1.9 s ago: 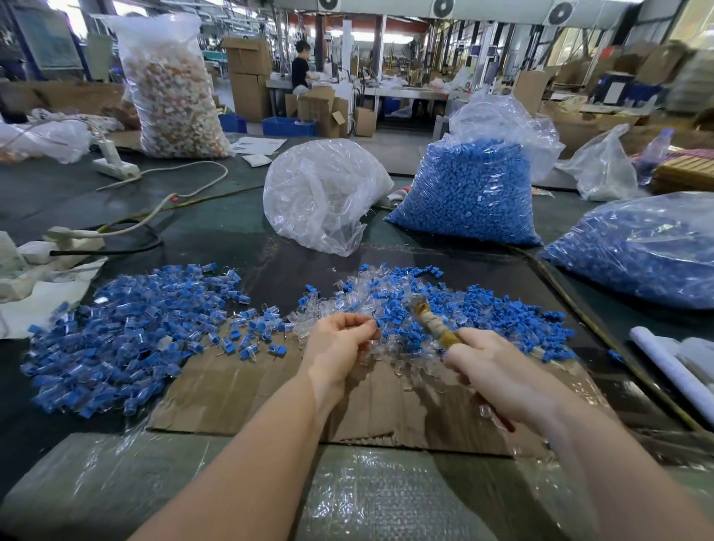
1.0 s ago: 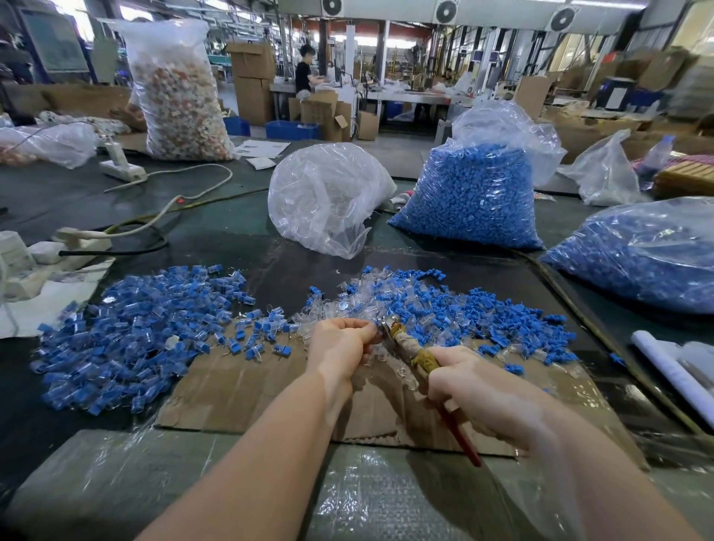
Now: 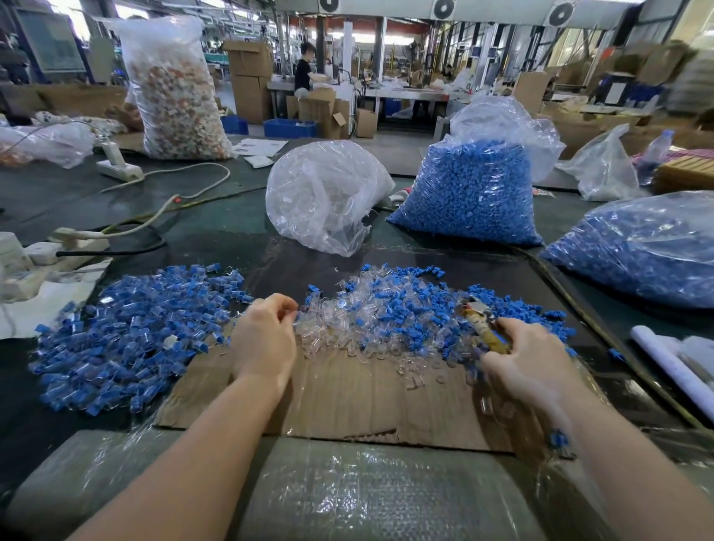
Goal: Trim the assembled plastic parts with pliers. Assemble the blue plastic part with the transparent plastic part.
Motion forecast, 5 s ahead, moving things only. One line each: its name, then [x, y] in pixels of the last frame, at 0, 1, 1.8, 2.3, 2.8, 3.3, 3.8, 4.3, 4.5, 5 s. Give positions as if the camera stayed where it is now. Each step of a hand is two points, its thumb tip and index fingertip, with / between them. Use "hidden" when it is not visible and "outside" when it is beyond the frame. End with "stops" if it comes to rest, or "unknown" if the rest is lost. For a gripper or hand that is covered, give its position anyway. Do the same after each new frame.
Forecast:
pliers with red and yellow taped handles: [494, 345] [534, 357] [534, 357] [534, 357] [534, 357] [519, 350] [505, 334] [429, 373] [429, 376] [429, 381]
small transparent plastic part: hidden [417, 370] [400, 355] [394, 353] [396, 355] [395, 351] [390, 340] stops
small blue plastic part: hidden [482, 349] [406, 352] [400, 351] [401, 354] [398, 349] [393, 338] [388, 334] [388, 335] [389, 343]
left hand: [289, 305]/[293, 302] [430, 370]/[426, 349] [408, 360]/[412, 340] [394, 353]/[396, 351] [396, 357]/[400, 348] [392, 351]/[395, 346] [388, 342]/[391, 338] [381, 339]/[383, 334] stops
right hand: [480, 351]/[495, 316] [477, 345]/[478, 337] [410, 340]/[406, 346] [397, 356]/[402, 359] [396, 356]/[402, 359] [511, 358]/[534, 355] [495, 336]/[516, 338] [415, 382]/[430, 396] [416, 385]/[427, 397] [414, 386]/[424, 396]

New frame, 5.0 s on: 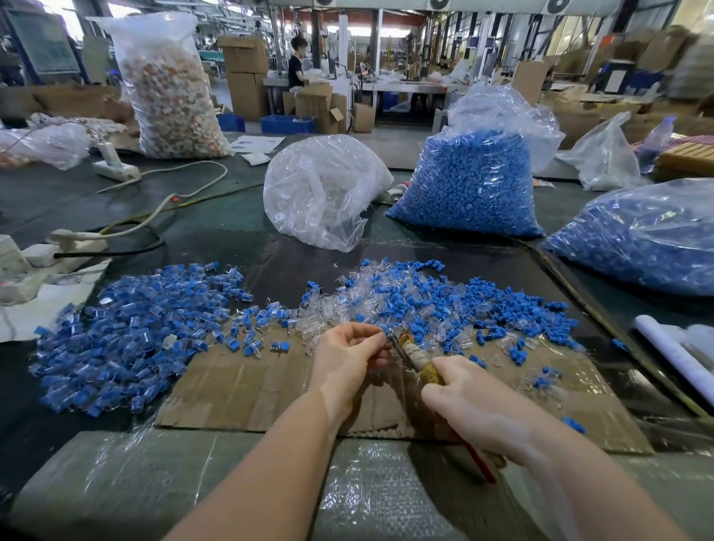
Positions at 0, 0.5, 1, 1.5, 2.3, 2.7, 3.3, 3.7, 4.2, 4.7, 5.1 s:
pliers with red and yellow taped handles: [430, 375] [431, 372] [469, 339] [489, 328] [513, 301] [525, 304] [506, 338] [498, 344] [514, 355] stops
left hand: [383, 336]/[384, 333] [380, 335]/[381, 330] [271, 313]/[274, 306] [419, 360]/[420, 315] [547, 413]/[554, 364] [564, 428]/[583, 413] [464, 341]/[467, 307] [399, 320]/[399, 315] [414, 352]/[406, 343] [411, 347]/[411, 334] [396, 341]/[405, 332]
right hand: [416, 380]/[425, 390] [415, 381]/[408, 376] [451, 358]/[448, 345] [471, 343]/[467, 332] [499, 318]/[498, 316] [507, 322]/[507, 317] [490, 343]/[500, 318] [476, 342]/[509, 316] [458, 352]/[466, 351] [432, 332]/[432, 318] [432, 343]/[426, 335]

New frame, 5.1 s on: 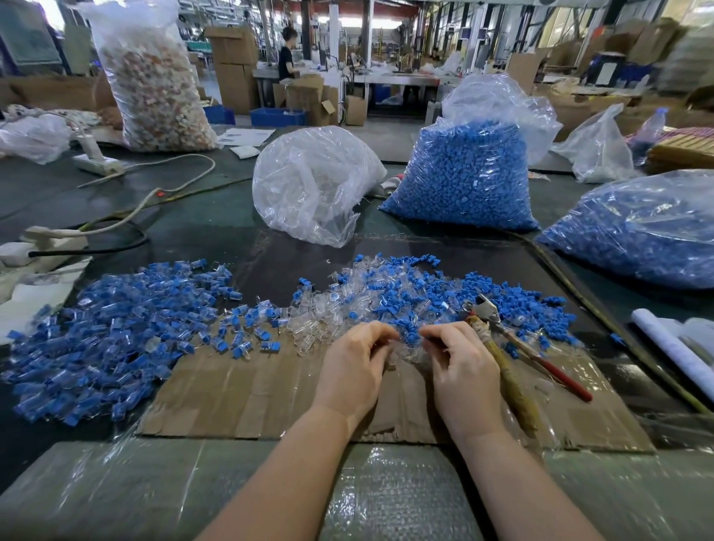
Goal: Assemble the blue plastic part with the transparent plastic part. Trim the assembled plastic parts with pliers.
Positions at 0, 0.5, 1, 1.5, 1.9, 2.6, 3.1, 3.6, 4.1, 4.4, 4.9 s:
pliers with red and yellow taped handles: [513, 355] [513, 355] [513, 355] [513, 355] [513, 355] [513, 355] [513, 355] [494, 345] [433, 354] stops
small transparent plastic part: [395, 342] [399, 346] [391, 341] [395, 344] [395, 345] [399, 349] [397, 345] [388, 332] [384, 324] stops
small blue plastic part: hidden [420, 342] [401, 346] [401, 347] [401, 350] [404, 351] [401, 346] [392, 331] [387, 322] stops
left hand: [391, 340]/[401, 330] [397, 341]/[398, 340] [387, 339]/[394, 339] [391, 346]/[396, 342] [390, 342]/[399, 337] [399, 351]/[401, 343] [397, 348]/[397, 342] [388, 337]/[390, 332] [383, 326]/[382, 322] stops
right hand: [429, 341]/[422, 334] [419, 345]/[419, 341] [408, 350]/[413, 356] [402, 355]/[411, 362] [402, 355]/[397, 339] [394, 352]/[400, 346] [446, 332]/[458, 307] [488, 346]/[512, 344] [428, 353]/[441, 378] [424, 355]/[436, 379] [427, 369]/[434, 380]

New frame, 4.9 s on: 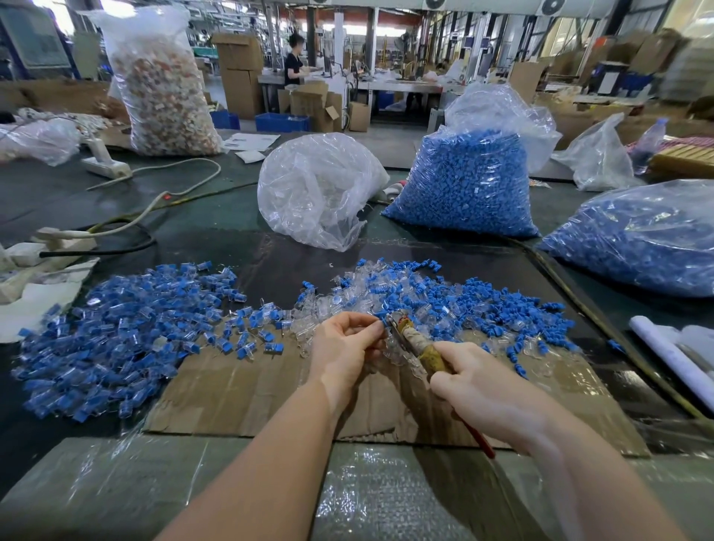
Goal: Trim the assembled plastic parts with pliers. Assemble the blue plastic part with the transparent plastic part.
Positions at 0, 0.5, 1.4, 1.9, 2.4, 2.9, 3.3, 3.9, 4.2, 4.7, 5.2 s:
pliers with red and yellow taped handles: [432, 360] [427, 362] [481, 349] [479, 345] [499, 354] stops
small transparent plastic part: hidden hidden hidden hidden hidden [383, 340] [381, 339] [382, 346] [427, 354] [423, 361] [394, 342]
left hand: [381, 326]/[379, 324] [378, 326]/[377, 323] [377, 327]/[384, 319] [268, 308]/[272, 306] [319, 315]/[317, 307] [388, 336]/[384, 321] [385, 335]/[386, 324] [379, 342]/[385, 337] [419, 366]/[429, 337] [422, 366]/[426, 349] [386, 341]/[401, 339]
right hand: [427, 371]/[434, 382] [415, 364]/[422, 379] [464, 345]/[494, 317] [459, 350]/[489, 319] [460, 352]/[470, 327] [451, 324]/[442, 320] [439, 315]/[438, 318] [428, 350]/[422, 335] [446, 344]/[437, 323] [438, 342]/[430, 333] [406, 364]/[405, 362]

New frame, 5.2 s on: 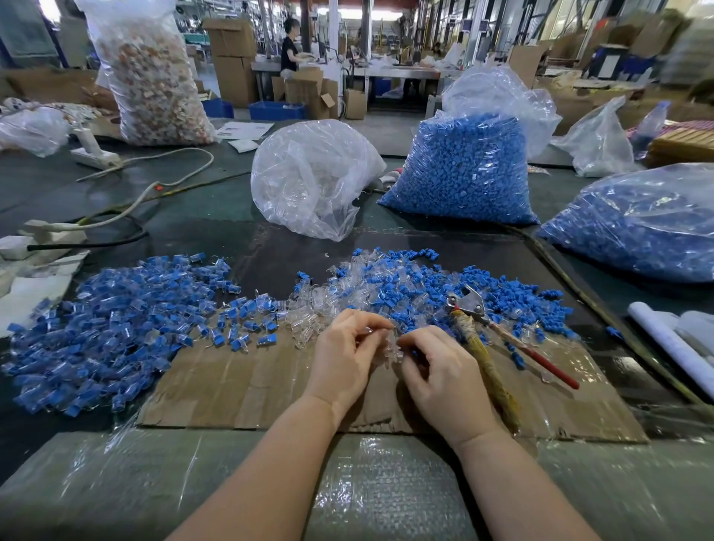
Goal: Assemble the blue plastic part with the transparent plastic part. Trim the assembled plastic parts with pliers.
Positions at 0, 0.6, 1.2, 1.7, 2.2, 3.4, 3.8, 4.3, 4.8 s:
pliers with red and yellow taped handles: [495, 346] [495, 346] [495, 346] [495, 346] [495, 346] [474, 327] [429, 340] [427, 346] [427, 346]
small transparent plastic part: [389, 332] [393, 336] [395, 344] [390, 340] [391, 340] [387, 327] [383, 312] stops
small blue plastic part: [414, 352] [401, 341] [399, 342] [395, 341] [396, 342] [390, 326] [386, 311] stops
left hand: [381, 332]/[397, 329] [388, 338]/[394, 331] [391, 345]/[395, 342] [385, 339]/[394, 337] [387, 341]/[393, 338] [385, 330]/[386, 329] [381, 312]/[381, 314] [374, 311]/[375, 311] [374, 311]/[376, 311]
right hand: [402, 354]/[401, 352] [405, 343]/[404, 341] [397, 349]/[407, 360] [396, 349]/[388, 331] [397, 350]/[387, 333] [466, 325]/[486, 329] [424, 346]/[437, 367] [425, 370]/[432, 372] [424, 369]/[428, 372]

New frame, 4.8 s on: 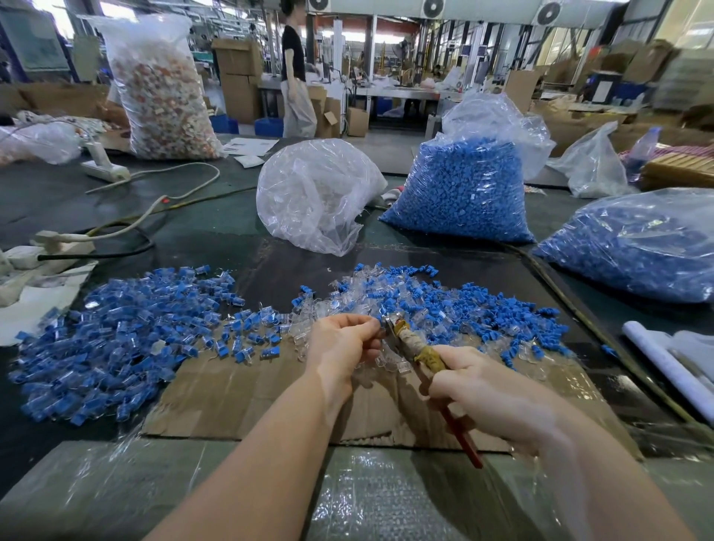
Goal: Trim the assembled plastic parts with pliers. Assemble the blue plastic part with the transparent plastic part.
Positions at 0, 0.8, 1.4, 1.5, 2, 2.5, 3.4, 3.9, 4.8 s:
pliers with red and yellow taped handles: [430, 360] [439, 360] [476, 359] [475, 359] [481, 360] stops
small transparent plastic part: hidden hidden hidden hidden hidden [371, 341] [387, 349] [383, 342] [384, 357]
small blue plastic part: hidden hidden hidden hidden hidden hidden [410, 315] [396, 351] [389, 360]
left hand: [376, 326]/[378, 326] [361, 323]/[364, 325] [272, 318]/[269, 302] [310, 321]/[309, 306] [398, 358]/[400, 342] [374, 341]/[379, 331] [390, 350]/[390, 341] [377, 346]/[389, 333] [380, 354]/[395, 350]
right hand: [424, 383]/[428, 386] [421, 381]/[413, 371] [463, 358]/[481, 339] [459, 357]/[483, 330] [447, 354]/[477, 322] [428, 322]/[422, 311] [410, 306]/[412, 311] [401, 358]/[403, 361] [387, 369]/[384, 352]

